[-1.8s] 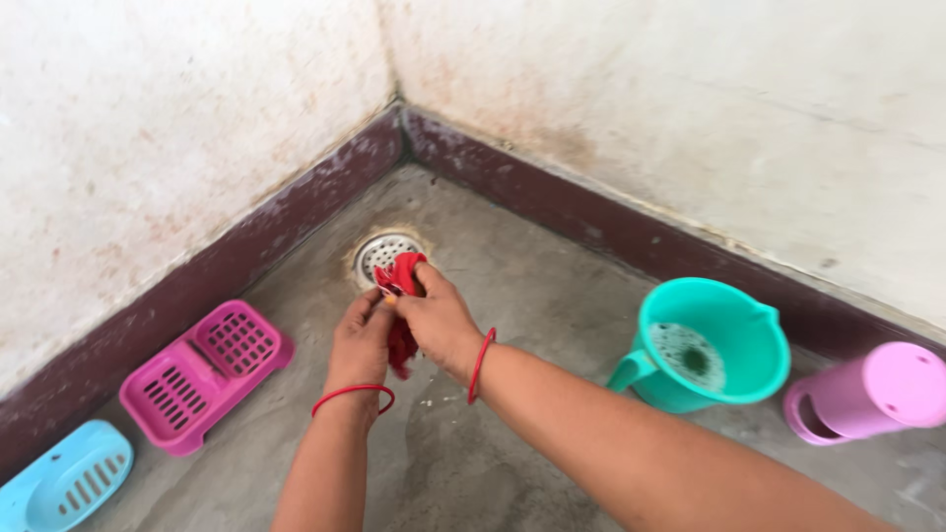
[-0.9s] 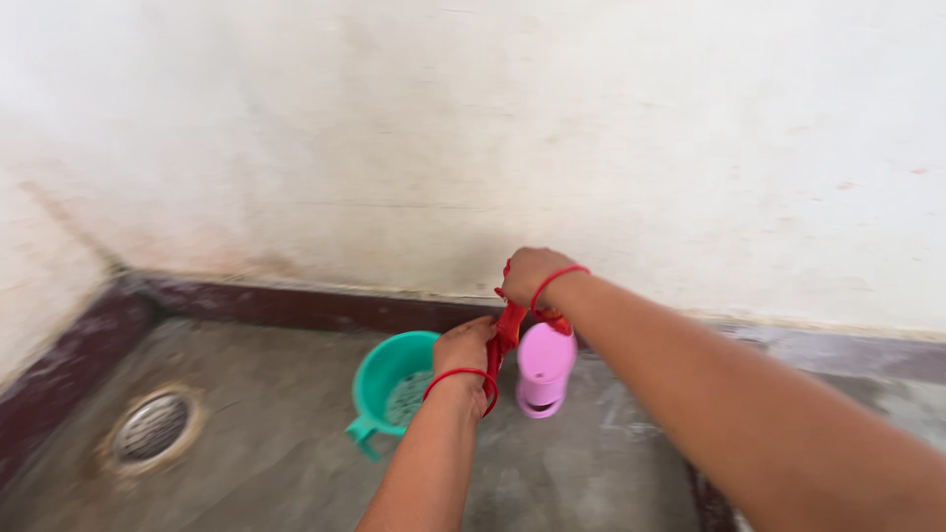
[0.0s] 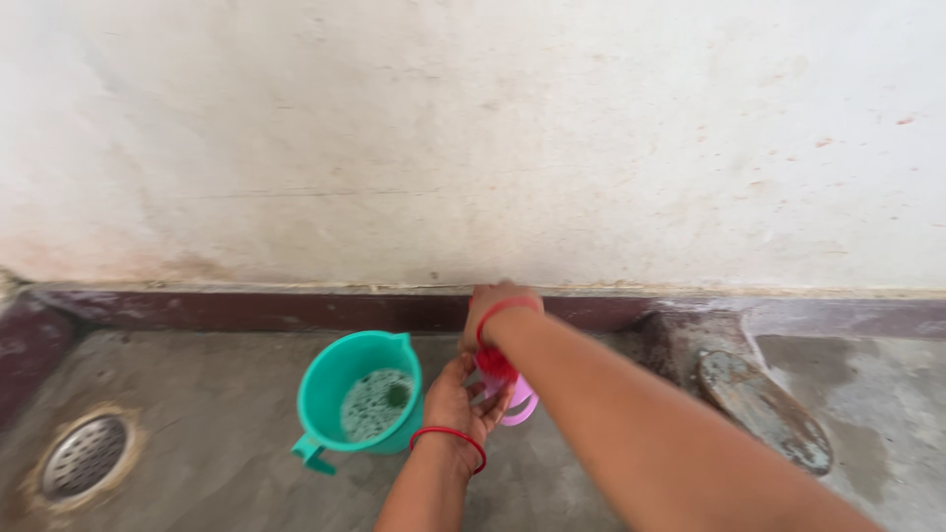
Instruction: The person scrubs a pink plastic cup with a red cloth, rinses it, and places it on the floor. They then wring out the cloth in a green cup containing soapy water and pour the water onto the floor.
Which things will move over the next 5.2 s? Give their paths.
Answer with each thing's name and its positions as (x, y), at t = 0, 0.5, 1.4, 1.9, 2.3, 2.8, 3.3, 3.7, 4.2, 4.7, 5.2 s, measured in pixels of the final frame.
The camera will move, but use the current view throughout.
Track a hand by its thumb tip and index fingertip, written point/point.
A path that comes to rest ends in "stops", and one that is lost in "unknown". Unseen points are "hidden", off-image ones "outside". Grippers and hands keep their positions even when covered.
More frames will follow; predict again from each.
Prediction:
pink plastic cup with cutouts: (517, 398) (101, 327) (96, 432) (32, 489) (152, 478) (142, 478) (102, 531) (4, 506) (76, 404) (117, 472) (41, 484)
red cloth: (495, 365) (204, 240) outside outside (189, 480) outside (123, 483) (59, 438) outside outside outside
left hand: (464, 357)/(475, 358) (98, 361)/(181, 324) (68, 478)/(102, 443) outside/(38, 513) (151, 479)/(158, 432) outside/(75, 475) (71, 495)/(122, 446) outside outside/(34, 430) (118, 513)/(110, 436) outside/(16, 480)
right hand: (461, 354)/(482, 300) (143, 259)/(183, 197) outside outside (24, 364)/(87, 361) outside outside/(14, 431) outside outside outside outside

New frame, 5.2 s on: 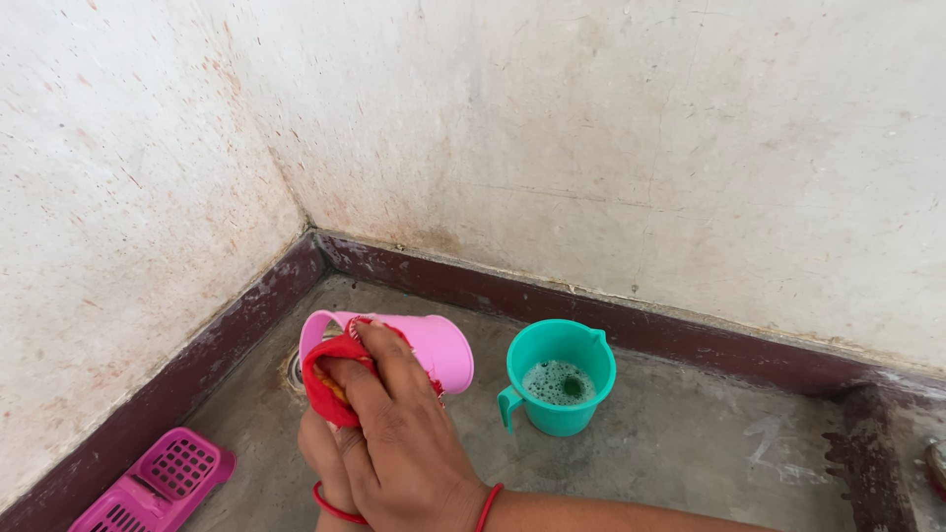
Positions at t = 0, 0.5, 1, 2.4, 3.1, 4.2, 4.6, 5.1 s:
pink plastic cup with cutouts: (406, 350) (424, 366) (419, 348) (425, 351) (409, 350) (357, 370) (325, 394) (259, 418)
red cloth: (337, 372) (408, 288) (368, 310) (353, 371) (435, 297) (327, 306) (249, 399) (185, 447)
left hand: (343, 387)/(376, 348) (415, 389)/(404, 325) (384, 378)/(369, 328) (302, 413)/(367, 346) (417, 367)/(367, 334) (329, 353)/(339, 299) (252, 388)/(266, 373) (190, 432)/(191, 411)
right hand: (344, 430)/(337, 366) (410, 289)/(405, 293) (367, 350)/(371, 305) (318, 446)/(354, 362) (449, 332)/(436, 280) (318, 307)/(286, 284) (230, 454)/(248, 380) (158, 508)/(187, 427)

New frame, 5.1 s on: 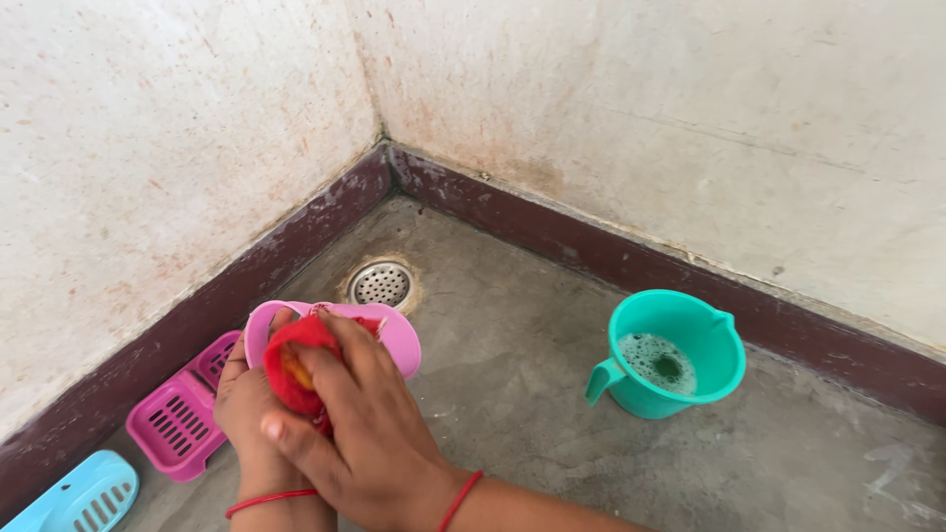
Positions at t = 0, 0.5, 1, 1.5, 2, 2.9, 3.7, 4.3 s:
pink plastic cup with cutouts: (347, 337) (397, 370) (438, 378) (403, 297) (423, 340) (456, 291) (456, 291) (457, 308)
red cloth: (300, 362) (336, 301) (455, 362) (405, 308) (533, 361) (485, 290) (491, 290) (522, 327)
left hand: (280, 338)/(280, 316) (333, 344)/(330, 319) (403, 356)/(406, 309) (326, 299)/(326, 256) (373, 321)/(387, 265) (428, 266)/(427, 237) (439, 252)/(433, 233) (428, 251)/(441, 235)
right hand: (274, 427)/(300, 339) (326, 334)/(335, 305) (399, 271)/(387, 291) (398, 419)/(412, 333) (504, 385)/(474, 282) (487, 247)/(495, 237) (488, 258)/(505, 237) (519, 244)/(471, 294)

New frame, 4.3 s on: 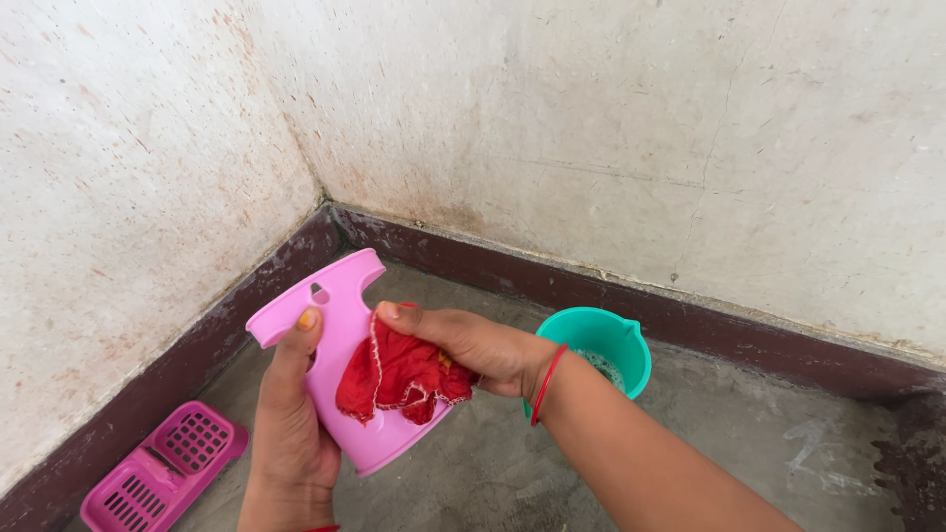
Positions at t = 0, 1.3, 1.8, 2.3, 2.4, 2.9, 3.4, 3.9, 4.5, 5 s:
pink plastic cup with cutouts: (349, 362) (345, 361) (361, 363) (348, 369) (372, 349) (344, 380) (340, 367) (375, 348) (332, 346) (380, 404)
red cloth: (399, 372) (388, 365) (381, 352) (397, 368) (375, 363) (409, 398) (390, 384) (388, 362) (399, 296) (426, 326)
left hand: (308, 316)/(333, 297) (287, 317)/(333, 294) (319, 316)/(334, 310) (291, 306)/(346, 303) (321, 299)/(335, 292) (279, 305)/(364, 306) (267, 298)/(350, 288) (314, 300)/(381, 291) (211, 331)/(327, 280) (321, 332)/(403, 331)
right hand: (377, 301)/(357, 348) (345, 315)/(367, 326) (343, 292)/(379, 332) (349, 329)/(379, 346) (349, 316)/(382, 333) (379, 367)/(381, 371) (352, 351)/(376, 355) (357, 334)/(387, 320) (368, 286)/(368, 247) (362, 291)/(381, 296)

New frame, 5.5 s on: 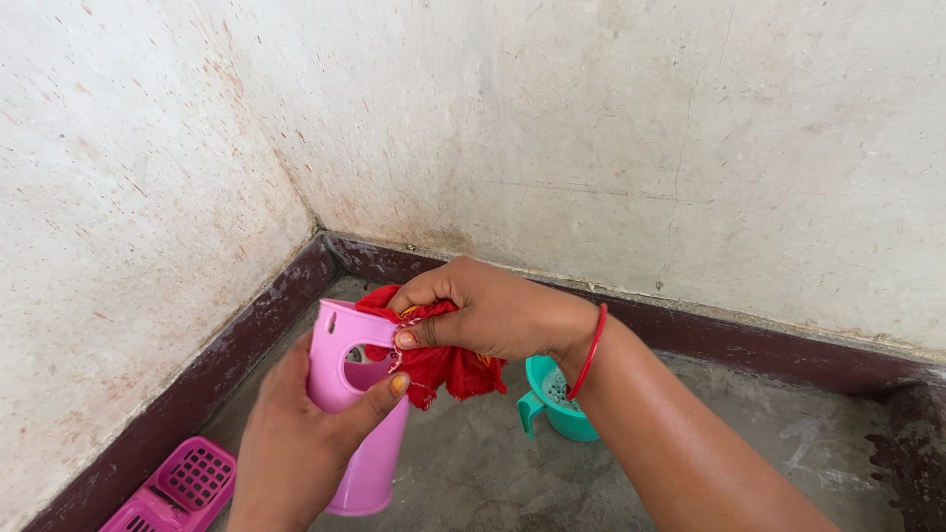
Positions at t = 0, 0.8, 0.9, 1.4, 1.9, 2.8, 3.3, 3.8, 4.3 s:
pink plastic cup with cutouts: (362, 406) (365, 409) (372, 409) (415, 418) (369, 414) (371, 405) (403, 446) (347, 422) (354, 419)
red cloth: (440, 352) (430, 357) (414, 342) (377, 316) (341, 328) (395, 304) (381, 354) (365, 320) (349, 309)
left hand: (404, 384)/(331, 331) (388, 370)/(313, 333) (361, 363)/(342, 341) (342, 369)/(403, 345) (242, 360)/(362, 323) (279, 362)/(358, 333) (352, 391)/(396, 369) (290, 377)/(331, 355) (314, 405)/(336, 370)
right hand: (392, 342)/(390, 346) (390, 335)/(384, 339) (369, 325)/(381, 326) (331, 333)/(361, 317) (330, 345)/(326, 298) (382, 317)/(360, 287) (346, 358)/(348, 350) (339, 357)/(318, 296) (322, 314)/(308, 294)

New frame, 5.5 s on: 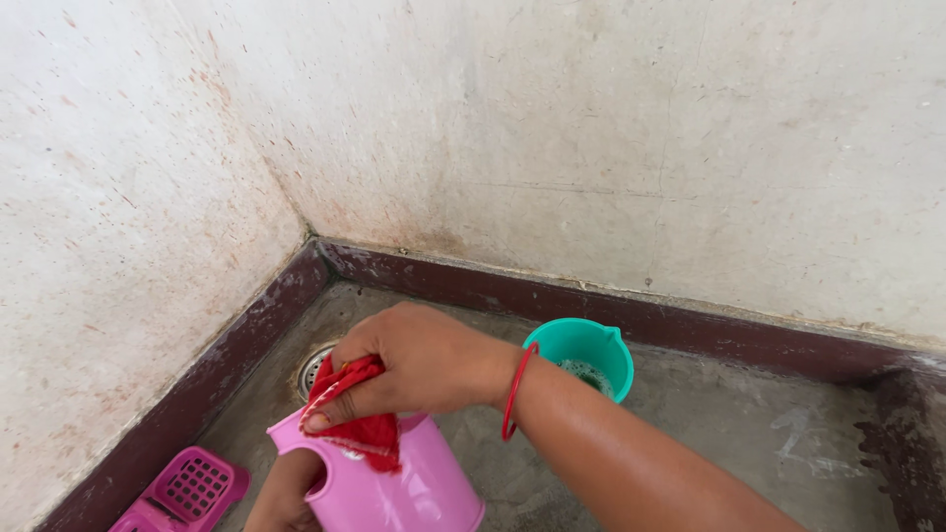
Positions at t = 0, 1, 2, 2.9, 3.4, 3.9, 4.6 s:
pink plastic cup with cutouts: (387, 473) (356, 410) (375, 410) (195, 359) (270, 373) (284, 373) (194, 386)
red cloth: (355, 409) (407, 296) (394, 308) (206, 411) (326, 305) (357, 340) (327, 332)
left hand: (348, 414)/(397, 411) (320, 370)/(336, 352) (285, 388)/(375, 375) (175, 396)/(236, 326) (248, 386)/(239, 339) (229, 396)/(263, 332) (129, 425)/(205, 333)
right hand: (333, 436)/(345, 403) (387, 317)/(364, 304) (354, 313)/(354, 293) (234, 468)/(211, 391) (309, 358)/(312, 348) (331, 309)/(317, 329) (296, 382)/(314, 311)

